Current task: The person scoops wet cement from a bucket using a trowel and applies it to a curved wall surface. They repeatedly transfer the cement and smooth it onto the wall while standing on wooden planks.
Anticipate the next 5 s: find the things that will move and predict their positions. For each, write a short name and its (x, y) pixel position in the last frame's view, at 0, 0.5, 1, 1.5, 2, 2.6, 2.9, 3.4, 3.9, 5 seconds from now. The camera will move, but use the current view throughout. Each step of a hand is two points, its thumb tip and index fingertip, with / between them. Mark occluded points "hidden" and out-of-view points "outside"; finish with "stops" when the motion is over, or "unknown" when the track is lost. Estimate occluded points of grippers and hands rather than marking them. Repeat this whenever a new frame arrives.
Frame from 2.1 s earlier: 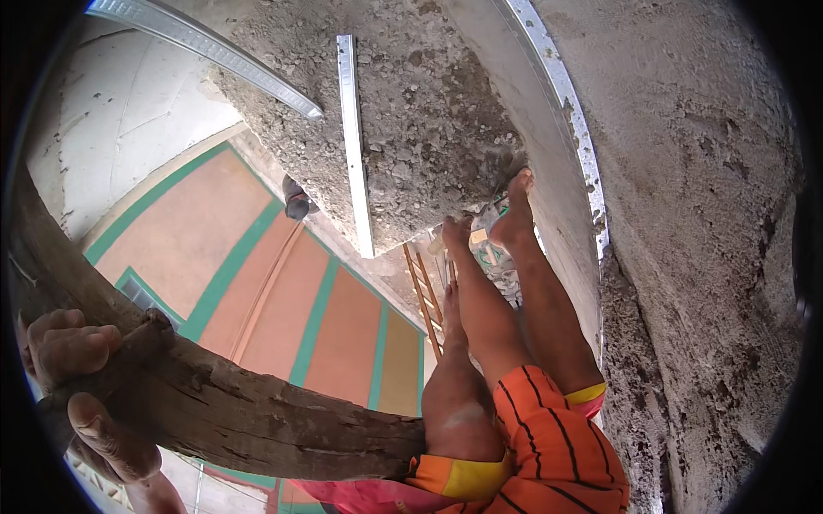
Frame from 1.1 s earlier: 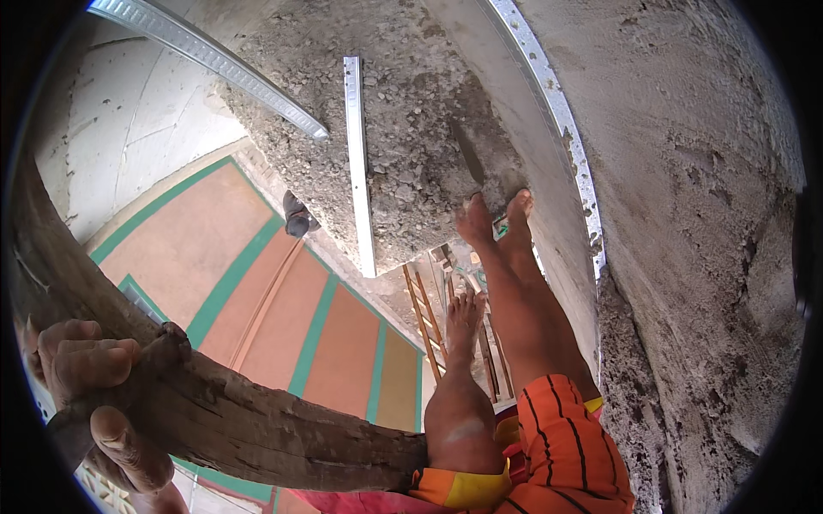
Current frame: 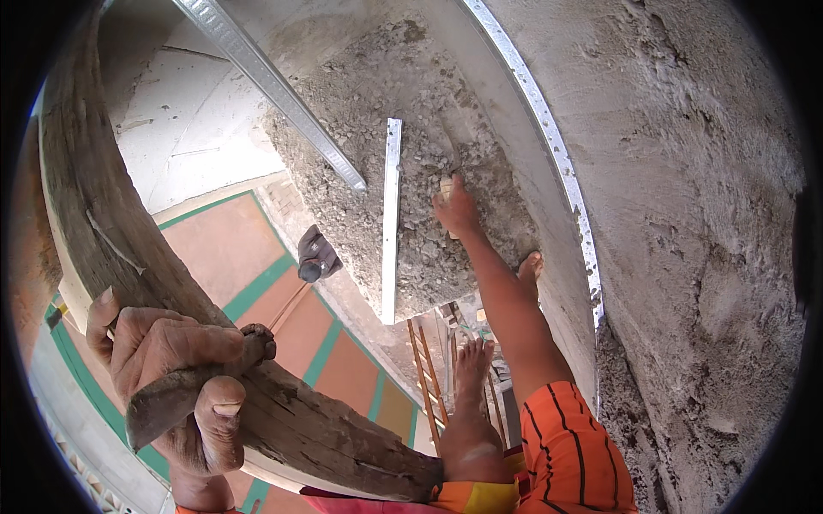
wooden-handled trowel: (449, 157) (404, 126) (368, 96) (366, 89) (427, 128) (478, 159) (455, 199) (492, 222) (516, 423) (511, 423)
metal chisel: (195, 380) (194, 399) (198, 410) (198, 415) (194, 405) (194, 415) (196, 409) (203, 330) (152, 393) (80, 308)
left hand: (263, 386)/(222, 349) (245, 401)/(224, 363) (251, 417)/(230, 380) (233, 411)/(228, 381) (263, 411)/(228, 365) (250, 411)/(220, 372) (249, 413)/(216, 375) (249, 362)/(224, 320) (127, 376)/(134, 386) (83, 319)/(85, 309)
right hand: (435, 195)/(456, 175) (412, 174)/(416, 140) (392, 141)/(393, 108) (398, 128)/(392, 94) (453, 175)/(450, 140) (483, 226)/(490, 188) (462, 264)/(468, 227) (497, 281)/(511, 246) (442, 452)/(447, 427) (363, 437)/(418, 400)

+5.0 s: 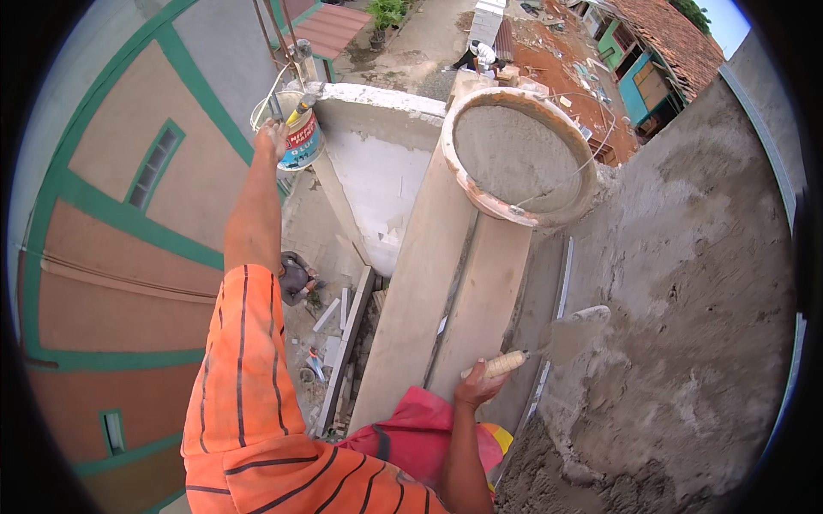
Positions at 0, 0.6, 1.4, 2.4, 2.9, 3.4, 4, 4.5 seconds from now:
wooden-handled trowel: (558, 343) (552, 337) (475, 431) (528, 424) (471, 424) (471, 423) (536, 500) (523, 471)
cement bucket with wire handle: (518, 157) (513, 149) (477, 270) (445, 330) (449, 333) (422, 316) (410, 304) (420, 294)
left hand: (270, 121)/(271, 118) (571, 153)/(573, 166) (455, 266)/(443, 303) (383, 335)/(399, 308) (378, 329)/(393, 309) (345, 315)/(367, 295) (334, 307)/(360, 286) (344, 298)/(366, 281)
right hand: (481, 361)/(509, 356) (483, 363)/(497, 361) (426, 476)/(438, 465) (534, 453)/(546, 451) (485, 447)/(490, 446) (475, 453)/(486, 445) (544, 509)/(531, 512) (521, 484)/(521, 486)

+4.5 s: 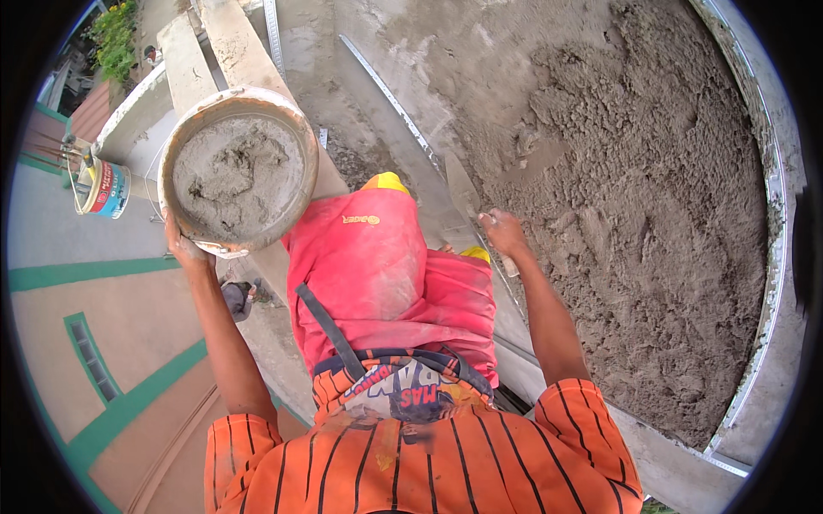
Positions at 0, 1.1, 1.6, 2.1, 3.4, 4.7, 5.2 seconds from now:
wooden-handled trowel: (469, 206) (296, 179) (302, 163) (422, 182) (510, 174) (452, 156) (307, 176)
cement bucket with wire handle: (238, 173) (246, 170) (230, 184) (230, 184) (227, 188) (247, 173) (271, 158)
left hand: (166, 216)/(176, 195) (171, 200)/(178, 184) (161, 219)/(170, 199) (156, 222)/(164, 204) (154, 226)/(162, 211) (170, 203)/(177, 185) (226, 184)/(206, 170)
right hand: (480, 216)/(488, 221) (310, 167)/(332, 164) (340, 178)/(358, 174) (427, 175)/(427, 190) (518, 205)/(517, 217) (500, 194)/(509, 192) (333, 167)/(351, 156)

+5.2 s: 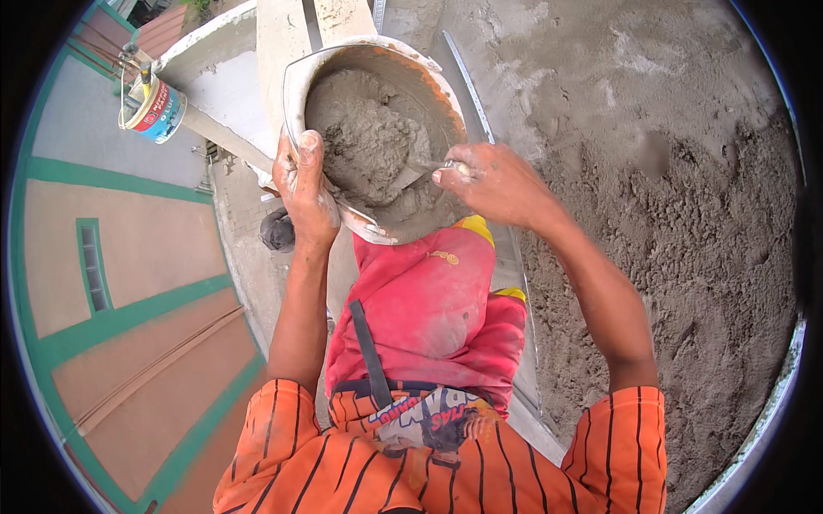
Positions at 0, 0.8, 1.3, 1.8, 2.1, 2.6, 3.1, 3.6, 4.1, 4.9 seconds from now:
wooden-handled trowel: (409, 173) (480, 181) (497, 178) (494, 175) (522, 188) (568, 212) (477, 227) (488, 139) (400, 163) (435, 200)
cement bucket with wire handle: (375, 139) (316, 151) (316, 160) (316, 166) (319, 156) (319, 151) (318, 150) (354, 137) (360, 137) (319, 138)
left hand: (316, 149)/(293, 124) (217, 164)/(234, 145) (210, 177)/(225, 161) (206, 184)/(222, 169) (210, 172)/(226, 157) (220, 164)/(233, 146) (221, 165)/(236, 145) (264, 135)/(274, 116) (284, 123)/(292, 102) (231, 151)/(245, 131)
right hand: (444, 176)/(461, 170) (484, 180)/(482, 192) (502, 195)/(502, 206) (499, 193)/(507, 198) (524, 213)/(529, 219) (564, 247)/(570, 252) (516, 233)/(511, 238) (541, 173)/(556, 173) (434, 172)/(452, 178) (483, 212)/(473, 226)

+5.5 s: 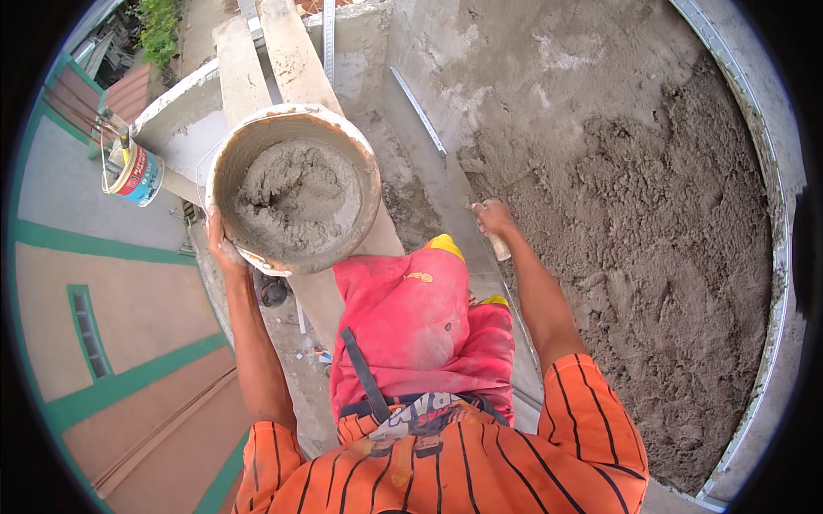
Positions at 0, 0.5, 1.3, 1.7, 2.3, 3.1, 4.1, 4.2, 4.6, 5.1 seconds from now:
wooden-handled trowel: (464, 195) (469, 176) (522, 187) (545, 195) (508, 162) (503, 199) (581, 221) (627, 228) (397, 181) (372, 197)
cement bucket with wire handle: (293, 189) (291, 194) (289, 195) (290, 194) (289, 197) (288, 195) (288, 192) (292, 191) (350, 185) (346, 185)
left hand: (214, 212)/(222, 195) (209, 216)/(222, 197) (207, 217)/(219, 199) (206, 216)/(220, 197) (205, 216)/(218, 196) (208, 219)/(219, 199) (210, 214)/(224, 194) (216, 210)/(226, 192) (305, 182)/(294, 156) (294, 186)/(285, 159)
right hand: (472, 207)/(477, 215) (476, 193)/(485, 200) (532, 216)/(537, 221) (551, 232)/(562, 233) (513, 179)/(510, 195) (516, 224)/(520, 228) (591, 258)/(583, 269) (606, 264)/(598, 275) (427, 204)/(446, 196) (409, 211)/(423, 209)

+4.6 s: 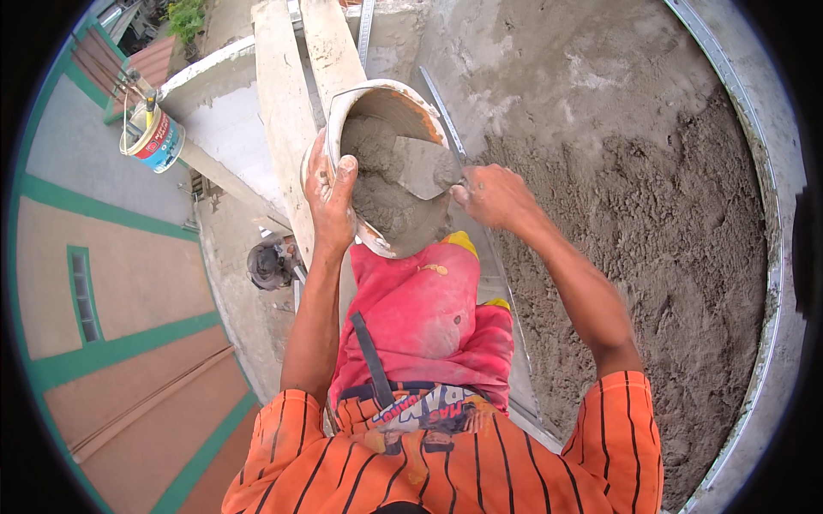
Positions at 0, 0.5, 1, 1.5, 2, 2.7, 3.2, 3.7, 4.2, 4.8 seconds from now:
wooden-handled trowel: (430, 172) (403, 184) (443, 167) (503, 167) (472, 184) (528, 175) (442, 174) (452, 162) (409, 183) (426, 121)
cement bucket with wire handle: (388, 168) (384, 167) (318, 181) (320, 196) (320, 203) (323, 187) (320, 190) (341, 169) (372, 161) (323, 178)
left hand: (347, 158)/(335, 133) (336, 160)/(327, 134) (236, 197)/(245, 178) (228, 220)/(238, 203) (221, 230)/(231, 214) (235, 206)/(247, 191) (234, 210)/(247, 192) (267, 177)/(269, 164) (327, 156)/(322, 132) (246, 194)/(257, 176)
right hand: (456, 198)/(472, 193) (438, 202)/(449, 202) (467, 192)/(476, 193) (494, 180)/(491, 193) (473, 200)/(481, 204) (530, 202)/(536, 208) (468, 182)/(465, 191) (499, 176)/(515, 178) (436, 190)/(452, 193) (458, 151)/(470, 146)

